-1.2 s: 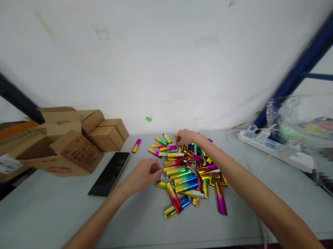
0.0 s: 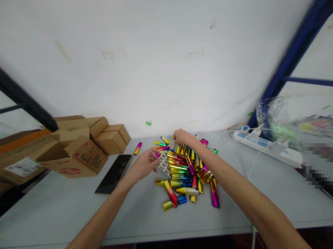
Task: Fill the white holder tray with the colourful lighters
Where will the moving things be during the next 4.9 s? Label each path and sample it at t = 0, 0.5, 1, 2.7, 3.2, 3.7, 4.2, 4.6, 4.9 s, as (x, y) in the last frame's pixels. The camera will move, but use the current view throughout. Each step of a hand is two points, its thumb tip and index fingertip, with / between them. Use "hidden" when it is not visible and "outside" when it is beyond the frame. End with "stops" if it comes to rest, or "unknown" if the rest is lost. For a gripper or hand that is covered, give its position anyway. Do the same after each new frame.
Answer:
white perforated holder tray: (164, 164) (163, 160) (158, 153) (167, 155) (162, 154) (165, 160) (164, 158) (163, 159) (161, 159)
white holder tray base: (173, 146) (173, 141) (175, 132) (168, 150) (163, 156) (165, 162) (164, 160) (163, 161) (161, 161)
left hand: (162, 159)/(160, 157) (157, 154)/(153, 150) (152, 150)/(149, 146) (158, 147)/(159, 143) (154, 149)/(155, 145) (159, 173)/(164, 151) (159, 172)/(162, 151) stops
right hand: (173, 143)/(173, 138) (179, 137)/(177, 138) (179, 127)/(177, 125) (160, 142)/(162, 147) (167, 164)/(164, 143) (169, 171)/(164, 147) (169, 168)/(167, 145) (167, 170)/(166, 146) (166, 170)/(165, 146)

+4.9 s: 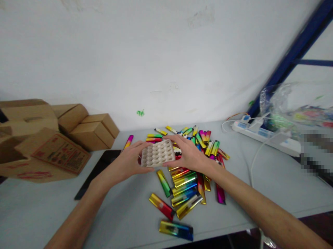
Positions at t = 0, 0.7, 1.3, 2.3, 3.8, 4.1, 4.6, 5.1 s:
white perforated holder tray: (158, 154) (141, 165) (144, 162) (153, 169) (164, 163) stops
white holder tray base: (158, 156) (141, 167) (144, 164) (153, 171) (164, 165) stops
magenta and gold lighter: hidden hidden hidden hidden (197, 142) (191, 143) (196, 142) (189, 144)
pile of colourful lighters: (194, 169) (194, 169) (191, 163) (200, 152) stops
left hand: (154, 168)/(156, 146) (135, 178)/(139, 157) (138, 175)/(141, 155) (145, 184)/(153, 159) (159, 173)/(162, 153) (160, 174)/(163, 153) (161, 174)/(163, 154) (161, 177)/(162, 150)
right hand: (163, 166)/(162, 139) (162, 173)/(161, 164) (160, 235)/(151, 212) (169, 150)/(165, 147) (196, 132)/(188, 132) (189, 133)/(182, 140) (192, 135)/(197, 148) (190, 130)/(181, 144)

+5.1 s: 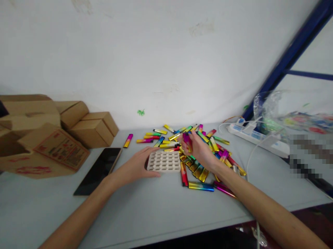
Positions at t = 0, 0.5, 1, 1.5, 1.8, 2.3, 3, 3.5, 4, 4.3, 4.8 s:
magenta and gold lighter: (188, 143) (158, 149) (152, 149) (150, 147) stops
blue and gold lighter: (201, 187) (201, 187) (201, 187) (201, 187) (202, 187) (189, 156) (188, 146) (184, 153) (193, 150) (194, 149) (176, 150)
left hand: (159, 175)/(161, 150) (157, 174)/(158, 149) (158, 175)/(156, 148) (156, 174)/(149, 160) (155, 172)/(146, 159) (154, 170)/(146, 157) (156, 168)/(146, 158) (156, 168)/(146, 158) (156, 168)/(146, 158) (156, 168)/(147, 158) (157, 170)/(149, 157)
right hand: (190, 130)/(180, 143) (156, 147)/(158, 146) (153, 151)/(152, 148) (167, 158)/(174, 157) (198, 194)/(192, 188) (186, 156)/(183, 151) (180, 150)/(182, 149) (179, 159)/(172, 157) (183, 149)/(195, 158) (183, 149)/(194, 157) (175, 153)/(173, 157)

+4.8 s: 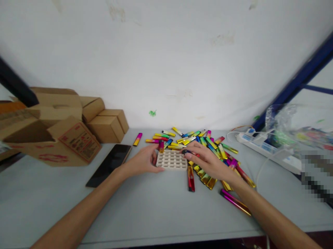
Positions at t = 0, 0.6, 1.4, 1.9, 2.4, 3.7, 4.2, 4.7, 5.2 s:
blue and gold lighter: (187, 153) (163, 148) stops
red and gold lighter: (191, 178) (191, 178) (191, 178) (190, 179) (190, 155) (202, 155) (200, 152) (175, 155) (160, 152)
left hand: (165, 170)/(158, 156) (166, 171)/(163, 153) (166, 171)/(159, 157) (165, 171)/(158, 156) (166, 170)/(160, 154) (166, 169)/(160, 150) (166, 170)/(161, 147) (166, 170)/(162, 150) (166, 172)/(162, 153)
right hand: (186, 156)/(184, 159) (162, 148)/(162, 145) (173, 150)/(175, 144) (193, 187)/(188, 189) (190, 158)/(189, 155) (198, 146)/(205, 160) (200, 142)/(192, 156) (173, 154)/(173, 150) (160, 155)/(162, 151)

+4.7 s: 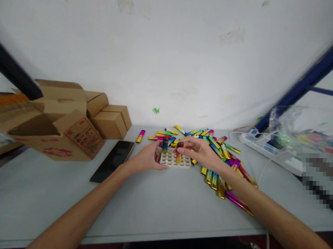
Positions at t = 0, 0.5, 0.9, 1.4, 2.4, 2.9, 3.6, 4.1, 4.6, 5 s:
white perforated holder tray: (175, 158) (173, 160) (173, 160) (176, 158) (175, 157) (174, 157) (174, 157) (175, 158) (171, 161) (169, 162)
red and gold lighter: (179, 153) (164, 149) (165, 149) (164, 149) (164, 149) (164, 149) (164, 149) (164, 149) (164, 149) hidden
green and gold lighter: hidden hidden hidden hidden (204, 140) (209, 149) (211, 149) (191, 148) (167, 152) (165, 152)
right hand: (178, 151)/(177, 148) (164, 152)/(165, 148) (160, 152)/(168, 151) (197, 159)/(197, 159) (201, 144)/(200, 137) (207, 140)/(201, 142) (201, 146)/(206, 154) (188, 150)/(189, 156) (163, 156)/(164, 156) (164, 157)/(167, 156)

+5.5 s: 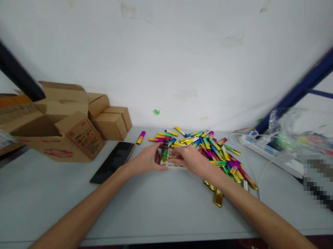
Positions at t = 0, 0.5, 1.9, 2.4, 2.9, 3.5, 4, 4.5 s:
blue and gold lighter: hidden (214, 175) (200, 146) (203, 151) (205, 153) (189, 156) (169, 158) (165, 157)
right hand: (169, 161)/(173, 160) (213, 172)/(208, 172) (195, 148)/(198, 150) (202, 144)/(201, 159) (202, 148)/(205, 159) (188, 155)/(187, 152) (165, 160)/(168, 157) (163, 165)/(169, 165)

